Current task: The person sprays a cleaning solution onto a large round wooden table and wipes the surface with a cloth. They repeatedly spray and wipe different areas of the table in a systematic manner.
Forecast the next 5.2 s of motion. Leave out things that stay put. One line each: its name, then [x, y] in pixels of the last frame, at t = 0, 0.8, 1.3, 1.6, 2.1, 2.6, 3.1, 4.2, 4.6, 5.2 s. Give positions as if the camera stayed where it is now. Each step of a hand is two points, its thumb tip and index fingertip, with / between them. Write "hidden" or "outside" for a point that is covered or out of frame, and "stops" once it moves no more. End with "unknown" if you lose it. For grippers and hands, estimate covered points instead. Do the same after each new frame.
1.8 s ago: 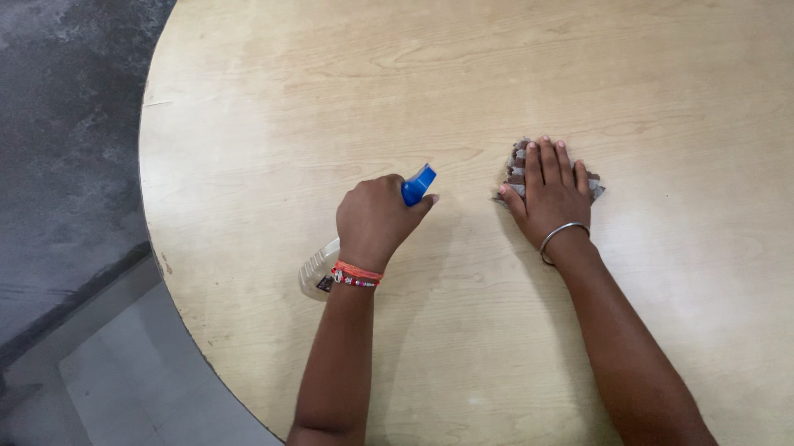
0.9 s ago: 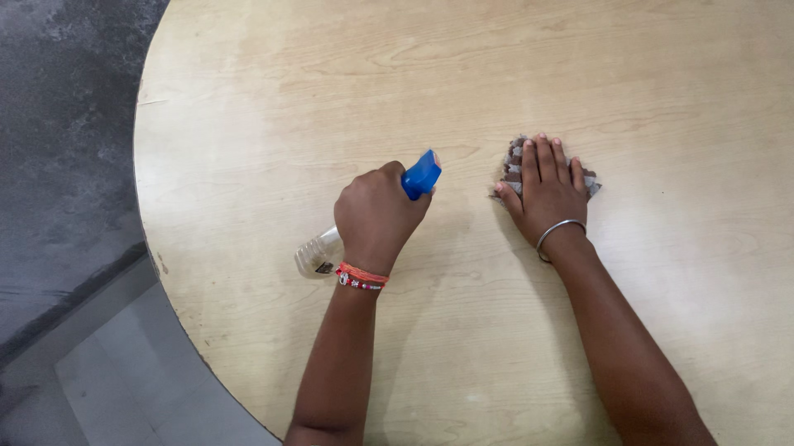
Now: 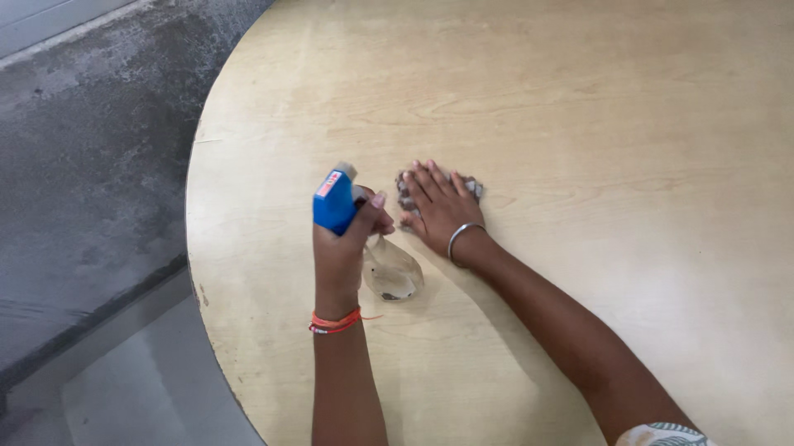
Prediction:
clear spray bottle with blue nozzle: [363, 235] [435, 227] [454, 226] [455, 224] [453, 224] [454, 225] [457, 224] [454, 223] stops
brown and grey checkered cloth: [435, 193] [623, 178] [521, 228] [660, 199] [529, 222] [538, 237] [626, 199] [674, 257] [552, 276] [593, 265]
left hand: [379, 197]/[376, 202] [476, 204]/[456, 213] [491, 214]/[472, 217] [491, 213]/[475, 214] [487, 215]/[473, 215] [490, 216]/[474, 215] [491, 216]/[475, 215] [487, 214]/[473, 214] stops
right hand: [404, 215]/[409, 173] [587, 172]/[615, 143] [487, 254]/[493, 206] [613, 190]/[645, 160] [493, 245]/[501, 200] [497, 264]/[512, 215] [584, 201]/[611, 166] [625, 250]/[669, 218] [511, 302]/[525, 248] [541, 282]/[572, 234]

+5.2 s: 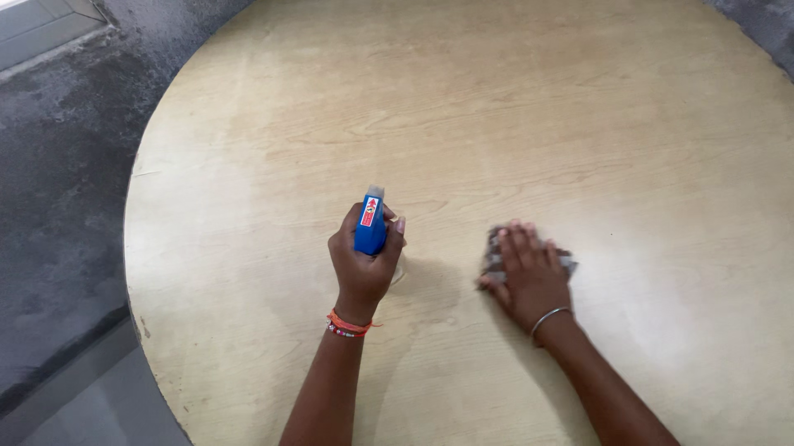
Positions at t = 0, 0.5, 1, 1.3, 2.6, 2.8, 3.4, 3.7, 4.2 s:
brown and grey checkered cloth: [524, 258] [561, 233] [476, 284] [496, 261] [566, 236] [475, 256] [618, 122] [771, 235] [552, 332]
right hand: [480, 278]/[503, 230] [518, 243]/[543, 203] [444, 313]/[458, 257] [458, 286]/[469, 239] [524, 233]/[557, 201] [442, 283]/[449, 235] [585, 114]/[610, 94] [738, 209]/[780, 197] [503, 350]/[532, 301]

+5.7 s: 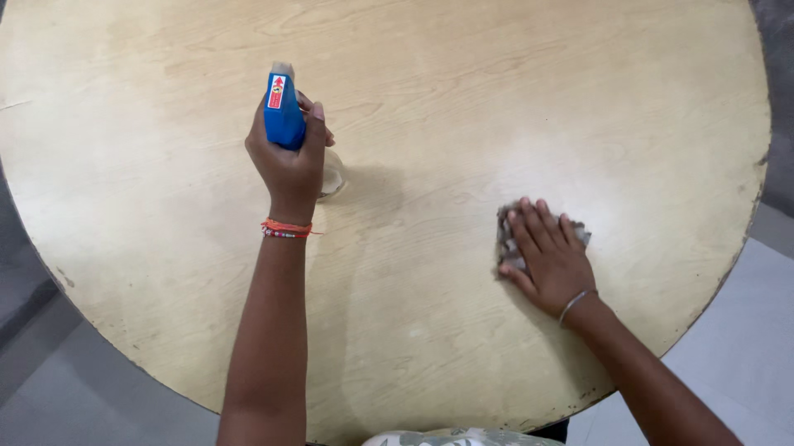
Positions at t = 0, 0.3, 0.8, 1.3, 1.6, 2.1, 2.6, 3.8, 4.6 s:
brown and grey checkered cloth: [538, 237] [446, 221] [363, 54] [425, 195] [517, 189] [540, 23] [534, 92] [566, 19] [386, 110]
left hand: [319, 103]/[308, 103] [316, 110]/[307, 106] [319, 117]/[312, 118] [315, 104]/[306, 102] [312, 110]/[304, 106] [311, 121]/[303, 116] [320, 105]/[309, 105] [310, 112]/[301, 103] [317, 110]/[306, 102]
right hand: [500, 267]/[515, 212] [416, 262]/[411, 204] [326, 74]/[332, 31] [393, 234]/[394, 177] [480, 219]/[491, 164] [503, 31]/outside [496, 109]/[514, 63] [533, 15]/outside [355, 141]/[353, 93]

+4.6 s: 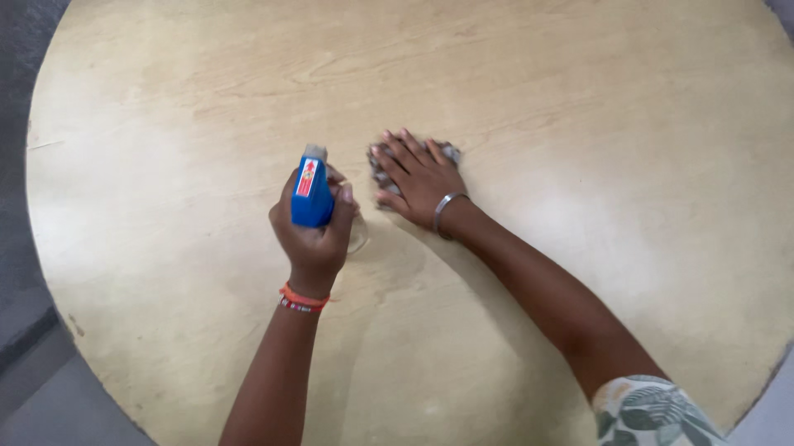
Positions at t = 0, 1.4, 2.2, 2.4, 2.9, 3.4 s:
clear spray bottle with blue nozzle: [323, 202] [331, 216] [320, 248] [321, 246] [321, 245] [311, 259]
brown and grey checkered cloth: [411, 167] [568, 286] [621, 156] [632, 150] [582, 307] [622, 155]
left hand: [345, 184]/[334, 175] [353, 190]/[345, 189] [340, 227]/[332, 214] [342, 227]/[334, 217] [343, 227]/[332, 209] [331, 237]/[319, 222]
right hand: [377, 197]/[378, 149] [520, 289]/[562, 247] [588, 148]/[612, 118] [600, 138]/[628, 111] [538, 336]/[552, 275] [586, 154]/[611, 119]

